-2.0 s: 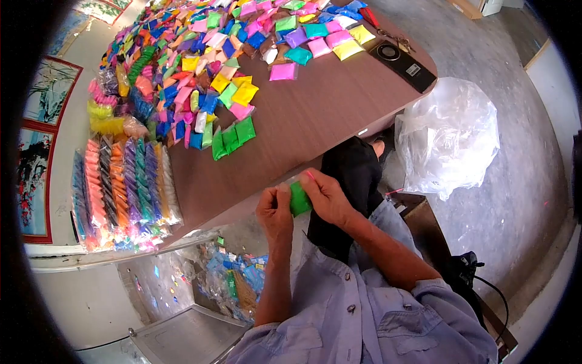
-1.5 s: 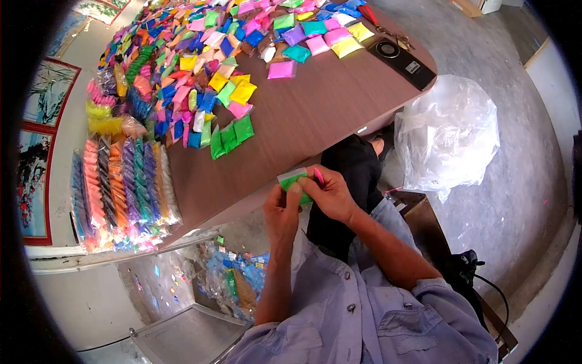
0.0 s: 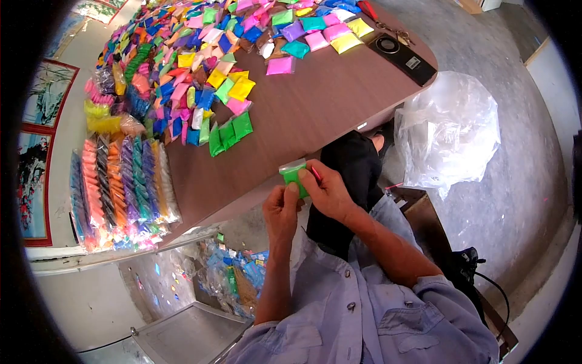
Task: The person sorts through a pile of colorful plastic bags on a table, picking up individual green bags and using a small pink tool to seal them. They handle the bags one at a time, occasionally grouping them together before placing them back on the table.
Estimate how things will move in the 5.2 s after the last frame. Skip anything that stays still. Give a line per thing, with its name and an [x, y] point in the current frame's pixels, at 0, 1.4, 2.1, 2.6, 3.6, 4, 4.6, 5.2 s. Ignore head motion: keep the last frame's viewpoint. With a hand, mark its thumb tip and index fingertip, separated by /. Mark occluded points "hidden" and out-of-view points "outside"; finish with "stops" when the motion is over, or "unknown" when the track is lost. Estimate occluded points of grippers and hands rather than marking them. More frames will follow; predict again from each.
small green plastic bag: [296, 178] [294, 177] [295, 183] [296, 186] [298, 194] [298, 193] [297, 186] [294, 183]
left hand: [291, 184]/[298, 195] [288, 181]/[293, 191] [288, 181]/[292, 191] [283, 180]/[287, 185] [286, 183]/[291, 189] [287, 183]/[291, 190] [292, 184]/[294, 189] [290, 187]/[296, 191]
right hand: [301, 174]/[303, 174] [297, 176]/[301, 181] [299, 178]/[304, 185] [298, 182]/[307, 188] [300, 183]/[303, 186] [301, 181]/[301, 180] [299, 178]/[298, 176] [298, 179]/[299, 171]

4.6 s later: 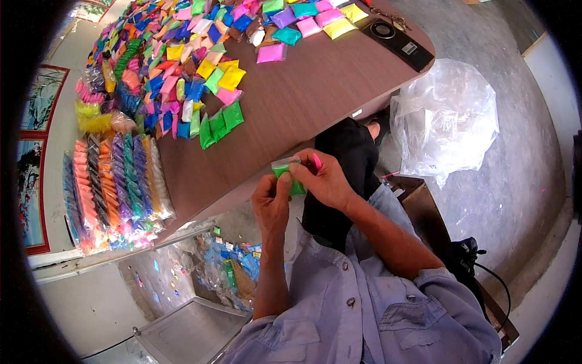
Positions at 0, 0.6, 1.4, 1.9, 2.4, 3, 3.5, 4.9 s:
small pink tool: [316, 161] [311, 164] [313, 163] [310, 165] [309, 167] stops

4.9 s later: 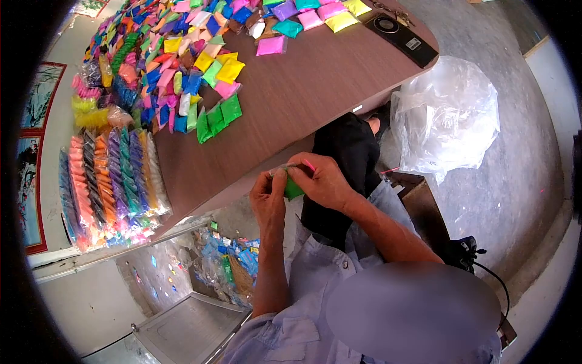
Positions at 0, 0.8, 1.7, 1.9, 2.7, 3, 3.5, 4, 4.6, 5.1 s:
small green plastic bag: [290, 184] [290, 182] [291, 177] [290, 175] [289, 174] [289, 175] [288, 174] [291, 137] [311, 69] [314, 65]
small pink tool: [308, 166] [308, 165] [315, 160] [316, 159] [314, 161] [313, 161] [312, 163] [327, 128] [336, 61] [342, 61]
left hand: [279, 170]/[285, 174] [278, 170]/[285, 180] [281, 169]/[290, 177] [281, 170]/[291, 177] [282, 171]/[290, 180] [281, 170]/[290, 182] [280, 171]/[288, 182] [284, 139]/[287, 153] [304, 67]/[305, 77] [309, 53]/[306, 61]
right hand: [292, 170]/[290, 168] [292, 169]/[291, 166] [294, 165]/[295, 164] [294, 164]/[295, 163] [293, 164]/[295, 162] [292, 165]/[294, 162] [291, 166]/[293, 161] [297, 128]/[296, 123] [315, 60]/[318, 59] [322, 60]/[325, 56]

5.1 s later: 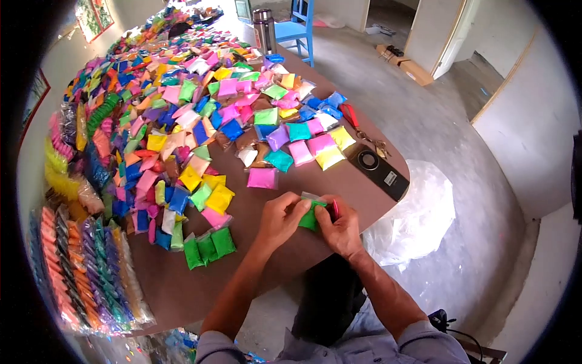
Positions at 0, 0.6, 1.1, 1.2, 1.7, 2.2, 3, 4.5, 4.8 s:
left hand: [308, 202]/[302, 206] [313, 208]/[305, 210] [317, 208]/[310, 216] [315, 208]/[305, 216] [316, 206]/[307, 216] [312, 205]/[306, 213] [314, 209]/[308, 210] [321, 214]/[310, 216] [313, 207]/[305, 214]
right hand: [319, 208]/[320, 202] [321, 206]/[320, 201] [324, 205]/[320, 205] [323, 205]/[320, 205] [323, 205]/[319, 205] [322, 207]/[318, 207] [326, 201]/[322, 206] [330, 199]/[326, 205] [323, 203]/[322, 209]

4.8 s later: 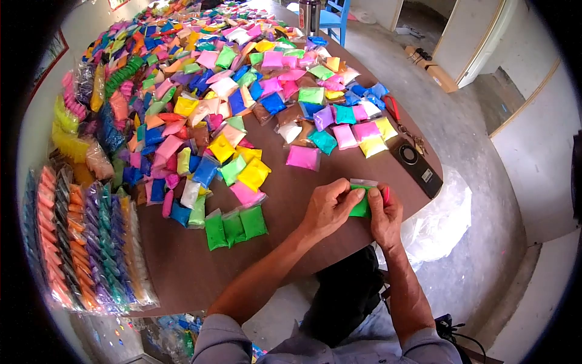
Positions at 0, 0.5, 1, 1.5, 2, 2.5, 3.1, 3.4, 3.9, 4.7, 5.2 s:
small green plastic bag: [362, 198] [359, 202] [359, 203] [361, 198] [297, 149] [287, 146] [289, 143] [287, 148] [289, 149] [288, 146] [287, 151]
small pink tool: [386, 196] [385, 197] [388, 198] [391, 197] [323, 134] [309, 130] [313, 127] [308, 129] [309, 129] [311, 126] [308, 130]
left hand: [361, 192]/[349, 199] [359, 193]/[350, 198] [361, 192]/[358, 194] [364, 195]/[355, 192] [296, 152]/[305, 159] [287, 149]/[297, 157] [284, 146]/[292, 153] [281, 147]/[287, 154] [282, 145]/[287, 154] [293, 145]/[288, 149] [287, 148]/[285, 144]
right hand: [372, 190]/[367, 196] [369, 192]/[363, 190] [370, 193]/[364, 190] [372, 191]/[367, 188] [304, 137]/[302, 142] [287, 133]/[287, 134] [289, 130]/[288, 130] [285, 134]/[286, 135] [287, 136]/[293, 142] [289, 130]/[293, 138] [285, 134]/[287, 141]

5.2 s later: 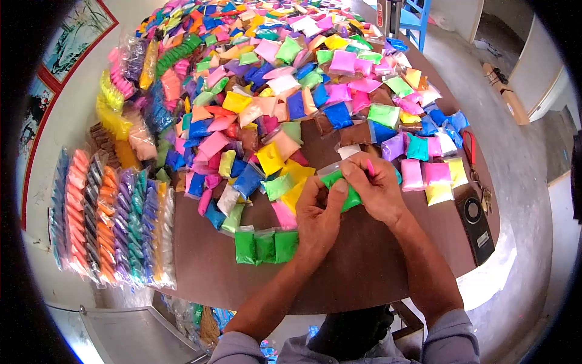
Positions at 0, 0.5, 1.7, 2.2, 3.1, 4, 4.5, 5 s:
small green plastic bag: [340, 187] [342, 185] [337, 248] [302, 251] [271, 241] stops
small pink tool: [370, 167] [372, 166] [383, 161] [377, 166] [314, 222] [327, 205] [330, 198] [325, 203]
left hand: [340, 184]/[340, 177] [343, 184]/[341, 190] [335, 243]/[330, 241] [303, 247]/[299, 240] [255, 273]/[235, 252] [259, 199]/[253, 184] [303, 86]/[303, 81] [273, 82]/[267, 60]
right hand: [343, 167]/[343, 174] [344, 165]/[345, 173] [358, 153]/[353, 172] [351, 159]/[352, 177] [305, 245]/[314, 228] [315, 218]/[318, 214] [319, 199]/[320, 194] [318, 207]/[318, 197]

